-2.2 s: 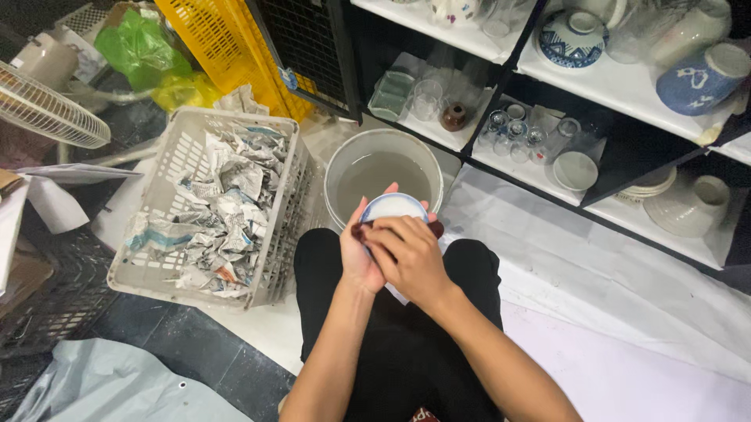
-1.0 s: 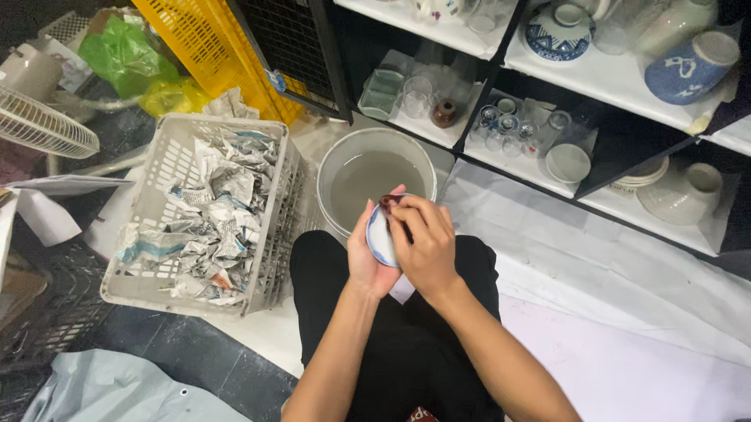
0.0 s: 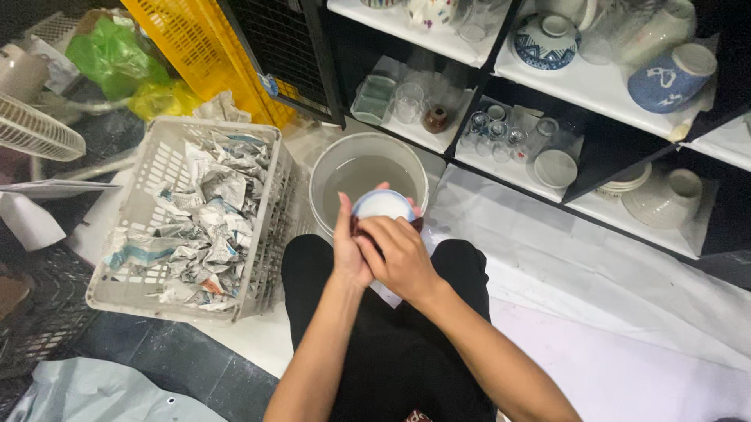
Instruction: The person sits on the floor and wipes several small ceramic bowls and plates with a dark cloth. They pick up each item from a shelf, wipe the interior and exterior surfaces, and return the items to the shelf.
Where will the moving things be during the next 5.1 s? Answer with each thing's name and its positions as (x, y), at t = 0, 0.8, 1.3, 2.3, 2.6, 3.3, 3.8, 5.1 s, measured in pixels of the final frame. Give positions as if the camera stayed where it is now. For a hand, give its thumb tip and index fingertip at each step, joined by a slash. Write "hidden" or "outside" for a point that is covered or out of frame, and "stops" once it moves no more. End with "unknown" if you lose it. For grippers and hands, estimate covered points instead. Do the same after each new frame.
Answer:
small white dish with blue rim: (383, 217) (379, 224) (404, 227) (405, 241) (411, 243) (428, 247) (432, 236) (414, 224)
dark maroon cloth: (411, 227) (366, 240) (432, 216) (431, 238) (431, 233) (444, 238) (442, 229) (422, 237)
left hand: (342, 197)/(389, 187) (354, 201)/(383, 189) (376, 201)/(404, 190) (390, 225)/(404, 214) (395, 223)/(408, 216) (393, 274)/(402, 264) (383, 223)/(386, 226) (396, 219)/(401, 200)
right hand: (362, 242)/(364, 228) (367, 256)/(367, 246) (449, 195)/(444, 198) (426, 248)/(422, 243) (420, 240)/(416, 235) (440, 234)/(429, 229) (455, 226)/(442, 223) (441, 222)/(434, 209)

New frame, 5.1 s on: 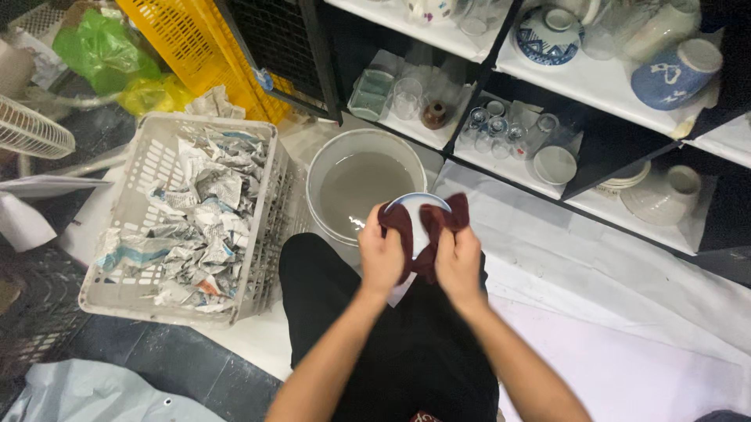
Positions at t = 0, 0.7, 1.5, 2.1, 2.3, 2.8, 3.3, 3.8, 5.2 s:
small white dish with blue rim: (417, 225) (420, 217) (415, 218) (422, 216) (422, 222) (437, 228) (463, 238) (469, 237) (492, 237)
dark maroon cloth: (425, 238) (416, 252) (423, 238) (430, 231) (430, 241) (466, 230) (484, 242) (489, 239) (518, 251)
left hand: (398, 220)/(403, 201) (398, 215)/(404, 194) (402, 240)/(391, 204) (407, 244)/(397, 204) (407, 258)/(405, 216) (419, 230)/(423, 239) (446, 236)/(447, 248) (448, 249)/(450, 219) (474, 235)/(478, 222)
right hand: (443, 223)/(436, 210) (440, 229)/(429, 215) (432, 223)/(428, 212) (437, 219)/(434, 211) (440, 227)/(436, 220) (470, 222)/(455, 216) (480, 237)/(469, 236) (491, 221)/(484, 223) (533, 243)/(515, 243)

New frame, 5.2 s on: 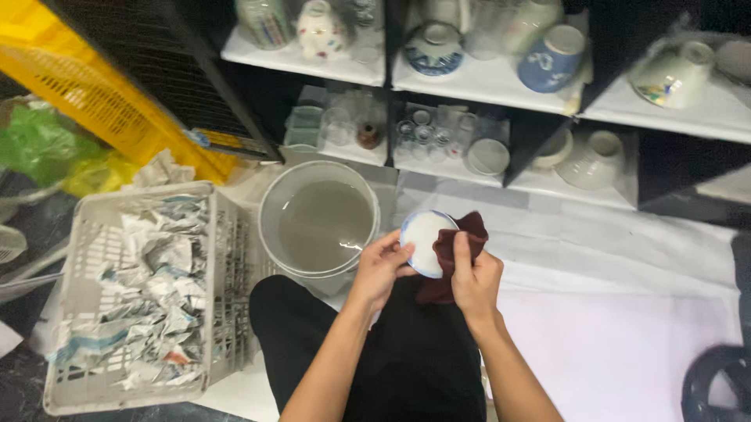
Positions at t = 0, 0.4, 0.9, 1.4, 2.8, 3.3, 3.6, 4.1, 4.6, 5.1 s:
small white dish with blue rim: (429, 244) (490, 257) (563, 232) (629, 263) (628, 252) (615, 252) (617, 244) (726, 154) outside outside
dark maroon cloth: (455, 252) (504, 253) (535, 277) (595, 292) (578, 288) (574, 290) (569, 285) (668, 224) (686, 160) (700, 154)
left hand: (412, 246)/(416, 231) (472, 254)/(484, 236) (519, 237)/(512, 217) (569, 275)/(563, 272) (571, 267)/(567, 272) (562, 273)/(556, 282) (565, 260)/(558, 270) (538, 304)/(540, 296) (473, 336)/(474, 330) (467, 339)/(468, 331)
right hand: (465, 242)/(452, 245) (515, 247)/(485, 238) (561, 275)/(544, 264) (619, 281)/(597, 279) (600, 272)/(577, 274) (596, 273)/(575, 278) (589, 268)/(564, 272) (726, 178)/(701, 179) outside/(733, 105) outside/(739, 101)

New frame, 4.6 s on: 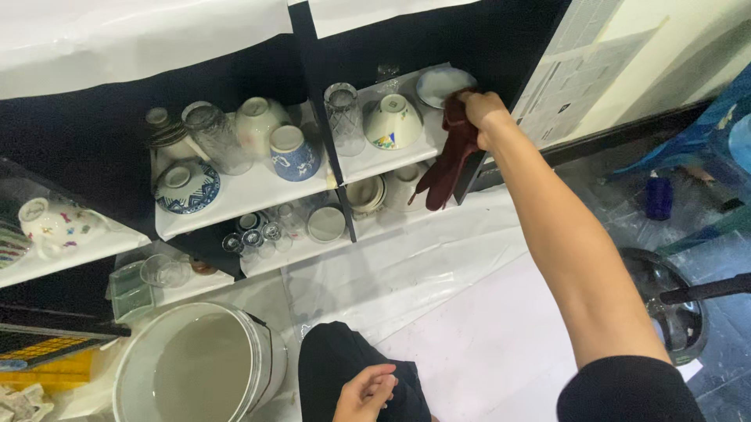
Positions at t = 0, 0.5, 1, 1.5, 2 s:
dark maroon cloth: (452, 150) (455, 143) (458, 171) (311, 360) outside
left hand: (390, 379)/(392, 370) (388, 385)/(389, 374) (386, 381)/(391, 371) (307, 380)/(306, 344) outside/(242, 421)
right hand: (463, 91)/(453, 100) (464, 77)/(453, 97) (463, 123)/(452, 132) (313, 346)/(313, 360) outside/(274, 415)

